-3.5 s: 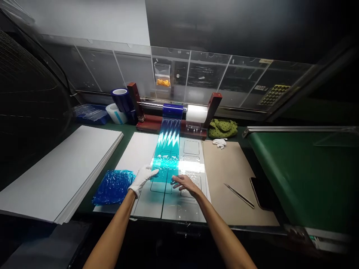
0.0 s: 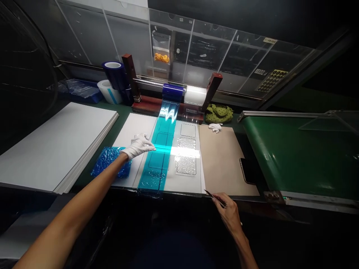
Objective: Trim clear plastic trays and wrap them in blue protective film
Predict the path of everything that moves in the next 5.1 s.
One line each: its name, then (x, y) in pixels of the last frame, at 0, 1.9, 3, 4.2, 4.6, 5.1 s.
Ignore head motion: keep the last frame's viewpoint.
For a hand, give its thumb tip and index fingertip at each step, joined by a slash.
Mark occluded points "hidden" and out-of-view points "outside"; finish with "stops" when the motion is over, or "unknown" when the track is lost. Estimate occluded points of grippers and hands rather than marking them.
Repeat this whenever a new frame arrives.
metal utility knife: (216, 199) (217, 158) (215, 168) (202, 162) (159, 162) (141, 165)
left hand: (157, 148)/(153, 147) (177, 163)/(176, 158) (176, 157)/(175, 156) unknown
right hand: (214, 197)/(211, 196) (210, 160)/(207, 161) (207, 173)/(205, 175) (201, 172)/(196, 168) (164, 169)/(155, 167) (152, 167)/(146, 167)

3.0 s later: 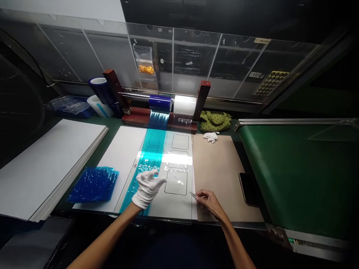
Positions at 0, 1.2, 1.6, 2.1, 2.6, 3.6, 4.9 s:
metal utility knife: (199, 198) (183, 191) (135, 190) (117, 192) (151, 198) (116, 183) (132, 161)
clear plastic tray: (135, 201) (135, 201) (135, 201) (129, 205) (131, 206) (116, 215) hidden
right hand: (195, 198)/(195, 198) (187, 196)/(184, 191) (148, 192)/(138, 189) (136, 189)/(130, 188) (168, 195)/(160, 194) (134, 182)/(135, 181) (146, 163)/(141, 162)

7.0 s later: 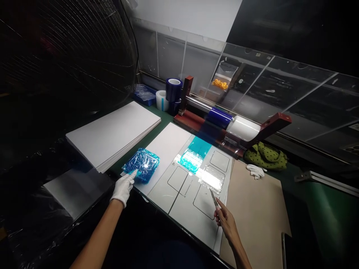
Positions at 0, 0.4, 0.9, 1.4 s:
metal utility knife: (215, 202) (239, 219) (228, 215) hidden
left hand: (140, 173)/(137, 171) (137, 170)/(136, 174) (139, 174)/(140, 187) (134, 177)/(135, 191)
right hand: (216, 205)/(215, 199) (238, 223)/(238, 218) (166, 167)/(168, 162) unknown

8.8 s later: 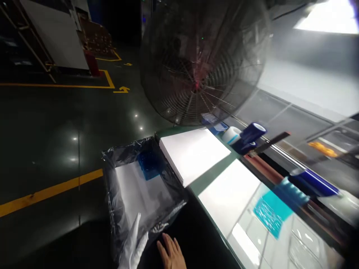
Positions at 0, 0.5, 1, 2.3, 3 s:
left hand: (144, 234)/(136, 214) (171, 244)/(166, 218) outside outside/(321, 268) outside/(326, 263)

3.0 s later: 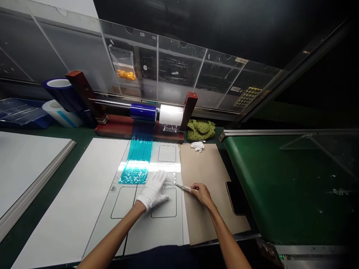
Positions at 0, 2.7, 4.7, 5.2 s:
metal utility knife: (187, 189) (208, 199) stops

